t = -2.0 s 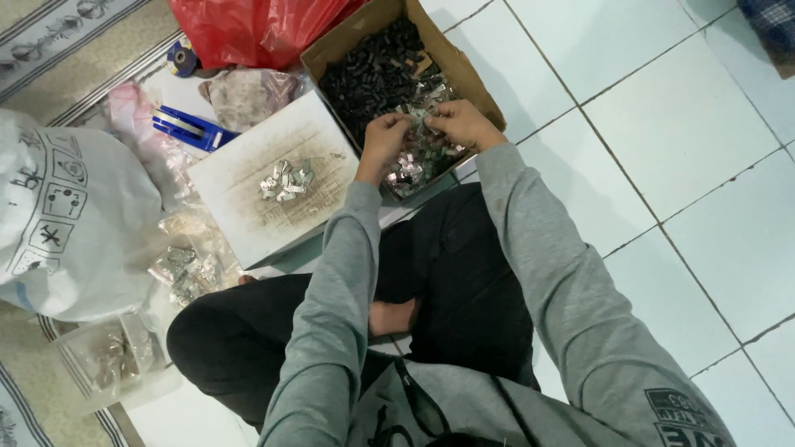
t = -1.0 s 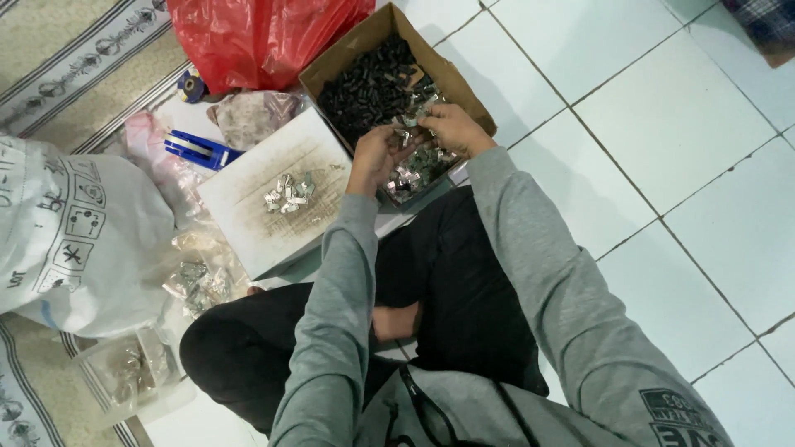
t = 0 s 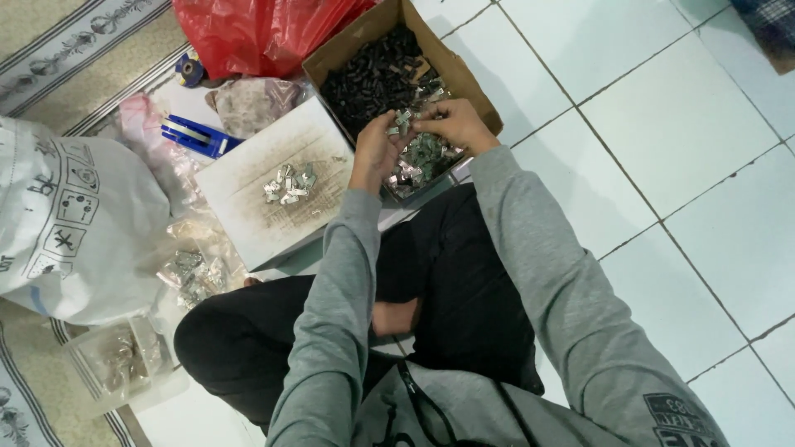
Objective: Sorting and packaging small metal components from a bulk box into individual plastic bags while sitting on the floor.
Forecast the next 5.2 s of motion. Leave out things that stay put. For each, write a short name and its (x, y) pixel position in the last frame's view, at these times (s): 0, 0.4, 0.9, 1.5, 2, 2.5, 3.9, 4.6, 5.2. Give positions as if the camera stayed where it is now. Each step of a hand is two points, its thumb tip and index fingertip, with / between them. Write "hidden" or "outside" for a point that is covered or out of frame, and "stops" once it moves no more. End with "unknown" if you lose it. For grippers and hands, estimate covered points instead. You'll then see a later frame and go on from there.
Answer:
handful of silver metal clips: (401, 122) (403, 126) (398, 127) (416, 120) (420, 116) hidden hidden hidden hidden
small pile of silver metal clips: (289, 184) (289, 184) (289, 184) (289, 184) (289, 184) (289, 184) (289, 162) (285, 159) (269, 170)
left hand: (391, 108)/(393, 115) (398, 111)/(398, 115) (390, 116)/(401, 111) (397, 110)/(406, 104) (403, 106)/(423, 96) (420, 104)/(420, 79) (305, 194)/(261, 172) (310, 183)/(269, 155) (337, 184)/(325, 161)
right hand: (415, 127)/(424, 122) (419, 127)/(426, 127) (478, 69)/(435, 90) (489, 65)/(419, 84) (489, 68)/(438, 74) (440, 92)/(418, 98) (304, 109)/(299, 133) (316, 91)/(314, 109) (428, 108)/(432, 103)

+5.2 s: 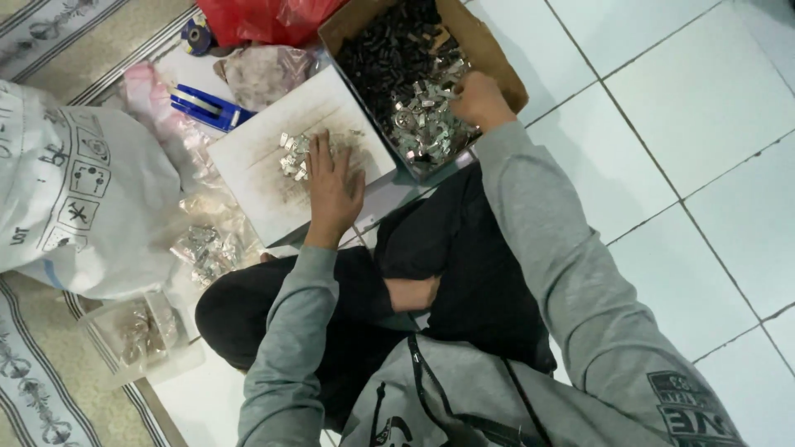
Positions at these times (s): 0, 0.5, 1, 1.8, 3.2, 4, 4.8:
small pile of silver metal clips: (294, 155) (326, 148) stops
small clear plastic bag: hidden hidden hidden hidden (233, 112) (345, 172) (360, 211)
left hand: (363, 172)/(351, 148) (295, 172)/(282, 155) (313, 172)/(297, 147) (296, 157)/(283, 146) (267, 151)/(255, 141) (339, 190)/(338, 188) (362, 222)/(358, 213)
right hand: (456, 97)/(459, 91) (375, 128)/(369, 117) (311, 159)/(293, 146) (220, 121)/(213, 111) (246, 105)/(250, 108) (356, 162)/(360, 143) (363, 205)/(358, 197)

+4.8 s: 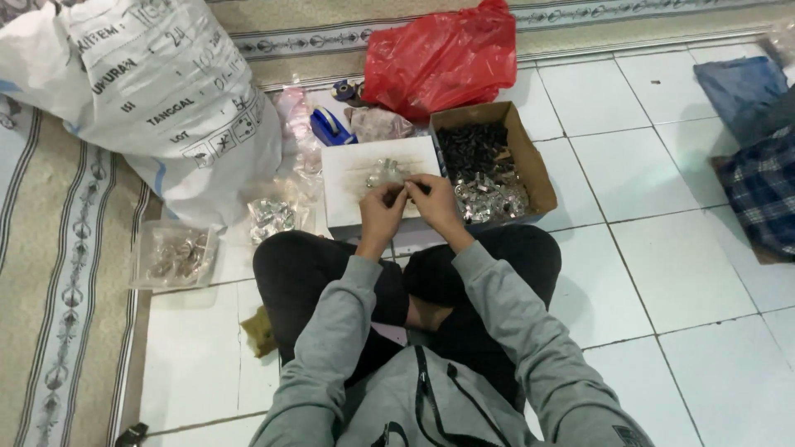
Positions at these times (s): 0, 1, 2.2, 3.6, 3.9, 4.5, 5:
small clear plastic bag: (405, 189) (403, 177) (392, 183) (375, 166) (376, 169) stops
left hand: (404, 194)/(403, 190) (405, 173)/(403, 175) (401, 185)/(398, 162) (390, 167)/(371, 154) (390, 171)/(372, 157) stops
right hand: (409, 186)/(407, 181) (401, 170)/(406, 168) (404, 174)/(403, 173) (396, 176)/(391, 164) (396, 176)/(393, 166) (396, 157)/(400, 148) (384, 164)/(380, 156)

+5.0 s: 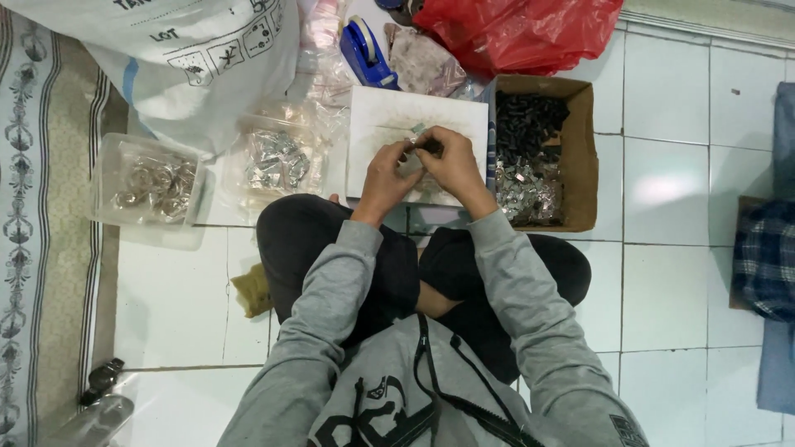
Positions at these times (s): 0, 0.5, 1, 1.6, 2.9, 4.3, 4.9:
small clear plastic bag: (409, 163) (412, 161) (414, 163) (414, 165) (399, 155) (401, 160) (387, 150)
left hand: (423, 171)/(414, 145) (423, 173)/(411, 146) (417, 172)/(413, 148) (425, 174)/(415, 148) (411, 162)/(397, 141) (415, 167)/(403, 138) (405, 153)/(383, 127)
right hand: (419, 156)/(418, 143) (431, 154)/(419, 143) (411, 170)/(428, 162) (430, 155)/(425, 147) (418, 156)/(414, 149) (412, 155)/(417, 144) (406, 181)/(431, 146)

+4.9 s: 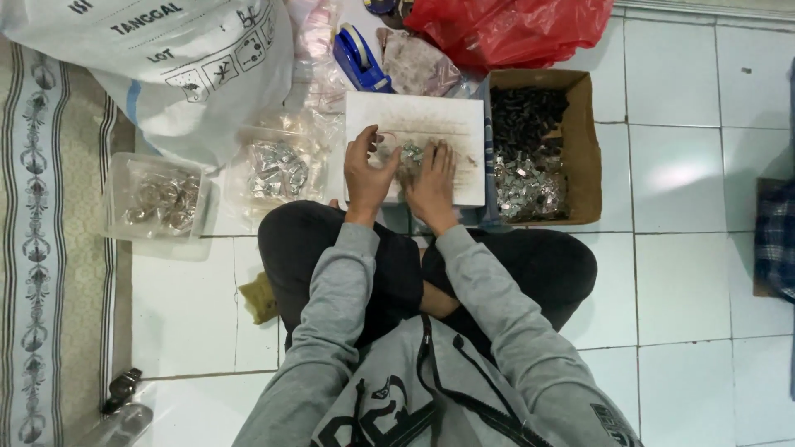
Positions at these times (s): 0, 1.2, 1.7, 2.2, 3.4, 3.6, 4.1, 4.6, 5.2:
small clear plastic bag: (384, 151) (404, 153) (404, 158) (401, 156) (398, 155) stops
left hand: (402, 153)/(378, 130) (418, 160)/(404, 132) (420, 166)/(409, 137) (417, 156)/(398, 132) (414, 158)/(397, 133) stops
right hand: (406, 180)/(429, 144) (437, 137)/(439, 118) (417, 153)/(411, 134) (430, 181)/(446, 156) (416, 162)/(420, 152) (426, 152)/(424, 150) (411, 132)/(412, 123) (427, 150)/(426, 136) (420, 163)/(418, 156)

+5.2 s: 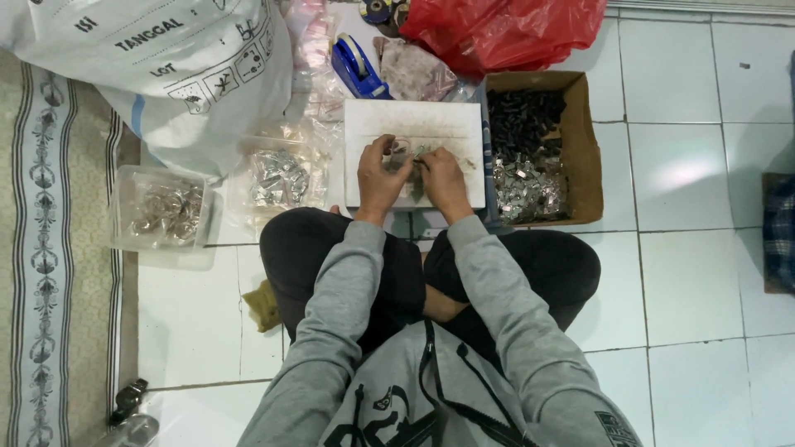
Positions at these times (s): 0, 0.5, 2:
small clear plastic bag: (396, 158) (401, 162) (413, 175)
left hand: (412, 158)/(394, 137) (414, 163)/(399, 140) (405, 168)/(405, 151)
right hand: (422, 166)/(420, 159) (425, 154)/(423, 150) (438, 194)/(439, 176)

